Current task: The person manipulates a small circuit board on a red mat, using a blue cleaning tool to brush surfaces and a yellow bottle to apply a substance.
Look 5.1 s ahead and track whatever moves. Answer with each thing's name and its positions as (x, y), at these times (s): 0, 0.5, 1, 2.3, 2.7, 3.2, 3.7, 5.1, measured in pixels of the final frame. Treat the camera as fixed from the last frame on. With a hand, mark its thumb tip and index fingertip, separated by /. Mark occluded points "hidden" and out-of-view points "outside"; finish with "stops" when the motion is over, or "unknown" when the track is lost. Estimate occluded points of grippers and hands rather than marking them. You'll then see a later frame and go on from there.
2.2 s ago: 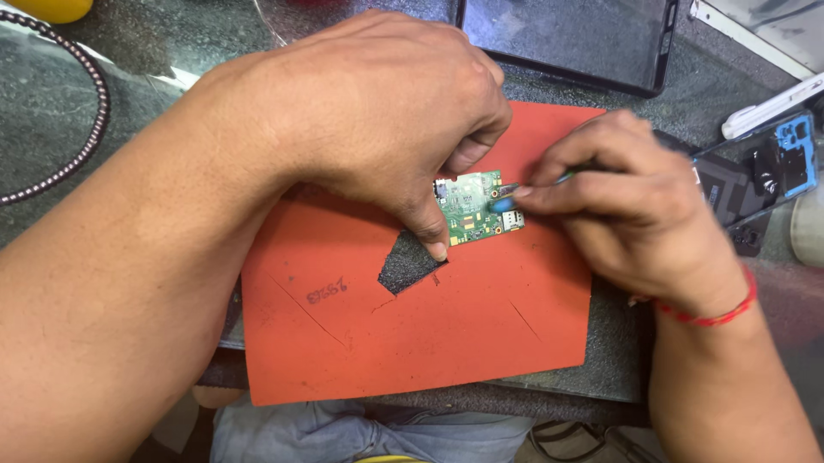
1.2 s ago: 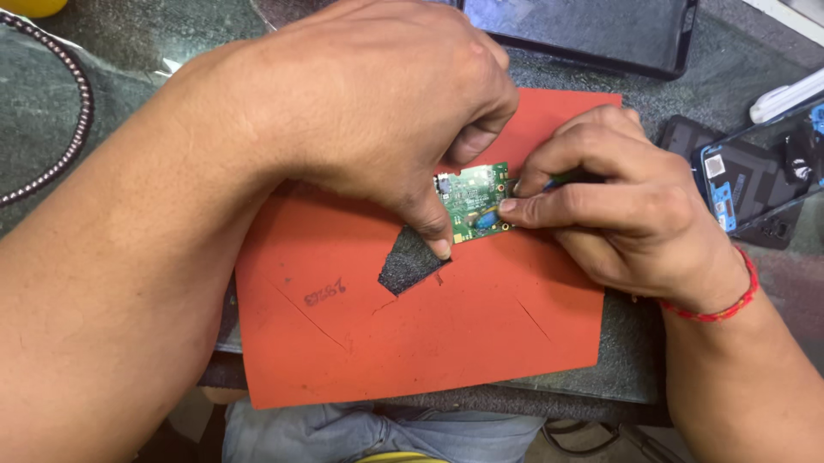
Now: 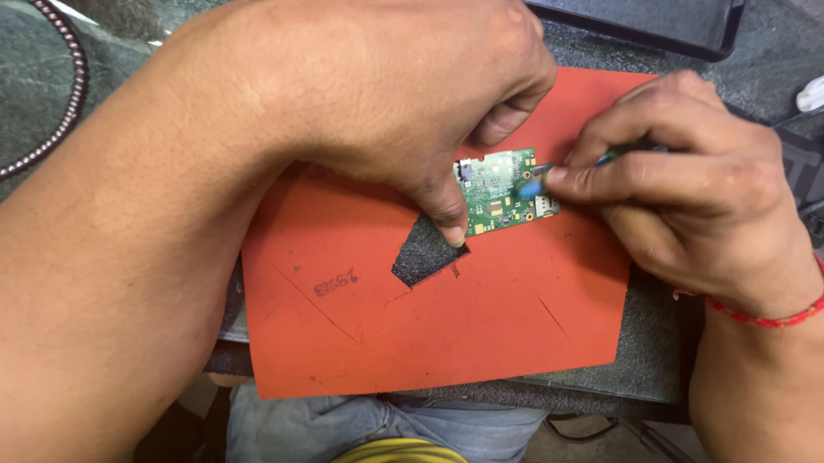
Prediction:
small green circuit board: (503, 190) (504, 192) (497, 195) (533, 185) (529, 180) (535, 180) (530, 181) (500, 172)
blue cleaning brush: (546, 183) (530, 209) (503, 177) (537, 103) (510, 148) (555, 104) (542, 135) (517, 125)
left hand: (437, 231)/(459, 134) (445, 235)/(463, 132) (443, 229)/(468, 121) (461, 216)/(500, 96) (465, 211)/(506, 93) (470, 210)/(508, 95) (466, 211)/(507, 93) (435, 210)/(461, 98)
right hand: (563, 193)/(563, 193) (563, 194)/(555, 199) (560, 191)/(530, 192) (542, 123)/(542, 122) (546, 145)/(543, 145) (534, 135)/(526, 132) (536, 148)/(530, 145) (547, 145)/(534, 147)

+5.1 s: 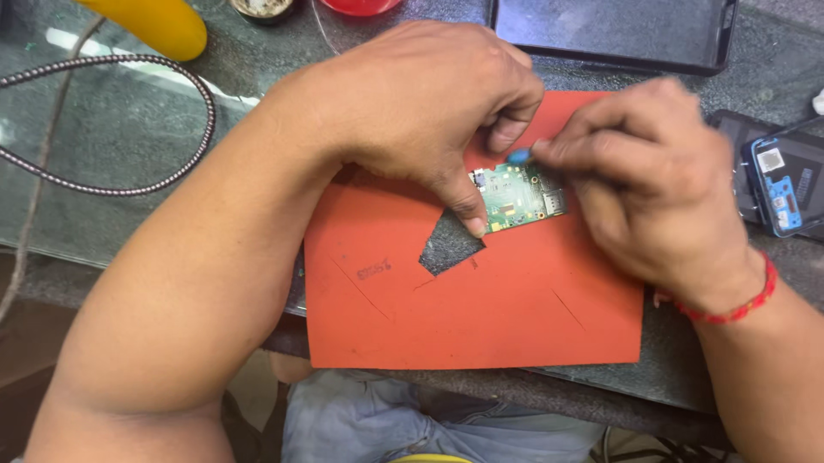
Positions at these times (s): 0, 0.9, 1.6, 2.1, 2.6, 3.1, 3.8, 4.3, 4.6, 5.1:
small green circuit board: (518, 194) (524, 183) (531, 182) (549, 196) (549, 199) (536, 193) (533, 197) (526, 193) (514, 199) (515, 196)
blue cleaning brush: (530, 154) (560, 169) (550, 174) (573, 161) (581, 149) (549, 192) (556, 174) (541, 161) (507, 178) (509, 198)
left hand: (464, 230)/(479, 138) (470, 221)/(490, 128) (487, 216)/(508, 114) (492, 230)/(516, 128) (490, 235)/(511, 131) (490, 225)/(511, 126) (479, 227)/(497, 128) (468, 223)/(492, 134) (461, 219)/(501, 131) (461, 225)/(510, 133)
right hand: (561, 170)/(545, 172) (579, 183)/(563, 182) (574, 157)/(585, 170) (579, 171)/(576, 170) (587, 164)/(582, 162) (583, 190)/(578, 188) (588, 183)/(574, 180) (575, 175)/(557, 172) (550, 184)/(523, 176) (562, 204)/(533, 198)

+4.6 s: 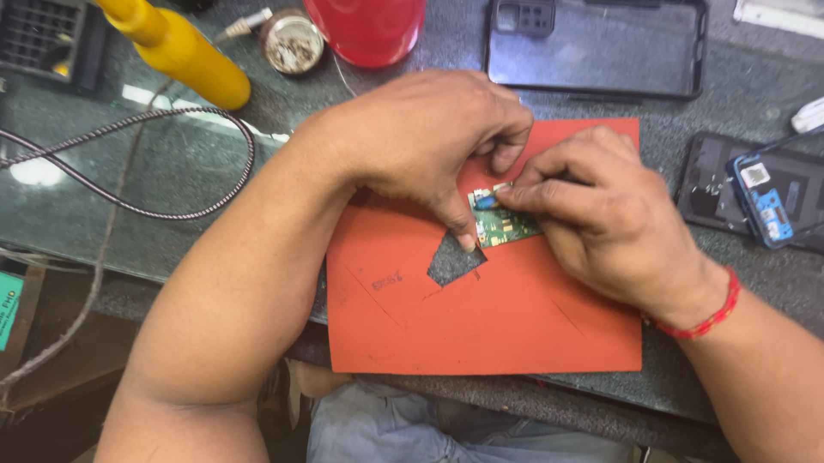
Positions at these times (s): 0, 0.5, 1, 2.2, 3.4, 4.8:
small green circuit board: (503, 217) (504, 214) (505, 214) (504, 210) (525, 212) (529, 210)
blue cleaning brush: (496, 199) (499, 217) (509, 210) (515, 207) (545, 194) (552, 172)
left hand: (458, 237)/(487, 159) (458, 243)/(495, 160) (456, 242)/(492, 160) (463, 240)/(489, 158) (479, 239)/(501, 151) (479, 239)/(499, 148)
right hand: (535, 203)/(509, 197) (548, 220)/(519, 215) (537, 219)/(513, 210) (568, 205)/(543, 204) (563, 199)/(556, 192) (563, 178)/(559, 175)

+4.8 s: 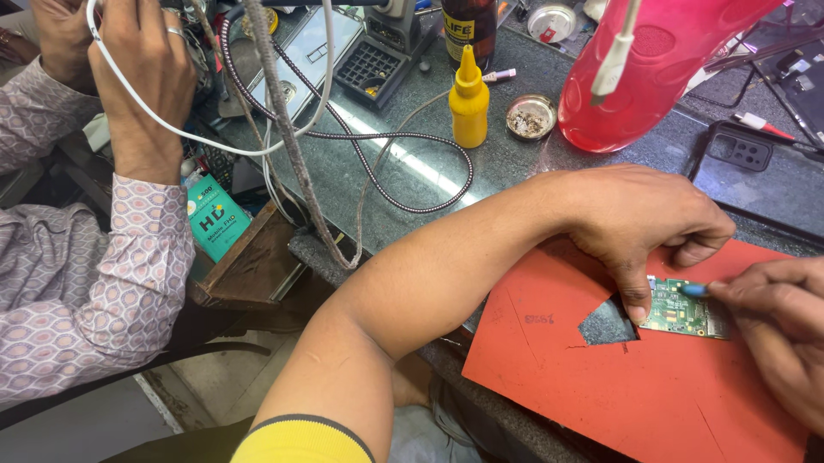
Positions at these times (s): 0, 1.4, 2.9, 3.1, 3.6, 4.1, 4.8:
small green circuit board: (684, 309) (656, 301) (672, 302) (674, 302) (678, 305) (669, 300) (677, 305)
blue cleaning brush: (704, 291) (651, 277) (699, 289) (714, 317) (714, 307) (690, 307) (761, 286)
left hand: (624, 317)/(671, 249) (607, 308)/(656, 249) (613, 312)/(661, 253) stops
right hand: (714, 300)/(713, 295) (684, 298)/(665, 284) (727, 315)/(714, 306) (748, 338)/(731, 325) (748, 333)/(730, 316) (726, 320)/(706, 301) (769, 290)/(771, 281)

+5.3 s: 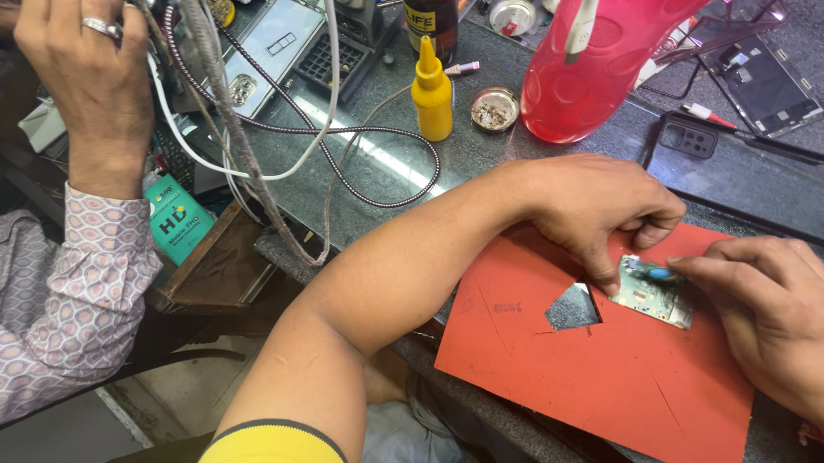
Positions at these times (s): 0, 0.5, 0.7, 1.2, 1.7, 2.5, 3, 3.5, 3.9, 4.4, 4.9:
blue cleaning brush: (668, 273) (648, 290) (647, 287) (649, 284) (663, 270) (648, 277) (655, 267) (647, 265) (641, 280) (650, 275) (675, 284)
right hand: (697, 279)/(685, 263) (684, 301)/(665, 283) (683, 294)/(666, 279) (683, 289)/(669, 275) (693, 274)/(684, 262) (686, 278)/(674, 266) (689, 270)/(679, 263) (683, 277)/(673, 267) (690, 294)/(661, 280) (684, 287)/(671, 276) (707, 303)/(692, 293)

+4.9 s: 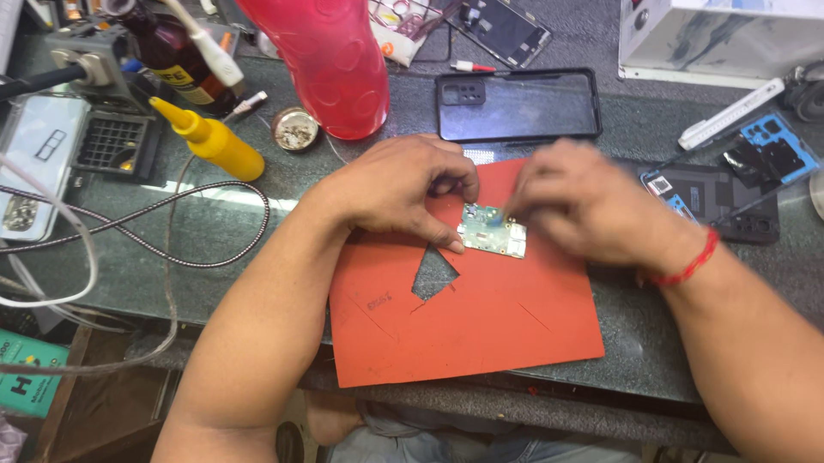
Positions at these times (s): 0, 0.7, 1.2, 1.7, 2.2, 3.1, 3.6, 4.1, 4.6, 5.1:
blue cleaning brush: (502, 216) (522, 211) (509, 225) (485, 237) (483, 236) (475, 223) (495, 208) (494, 209) (509, 200) (507, 203)
right hand: (530, 221)/(515, 219) (545, 229)/(528, 224) (536, 230)/(517, 227) (524, 227)/(504, 228) (501, 233)/(499, 236) (500, 223)/(484, 216) (515, 212)/(502, 206) (510, 215)/(499, 213) (522, 205)/(513, 202) (524, 198)/(517, 197)

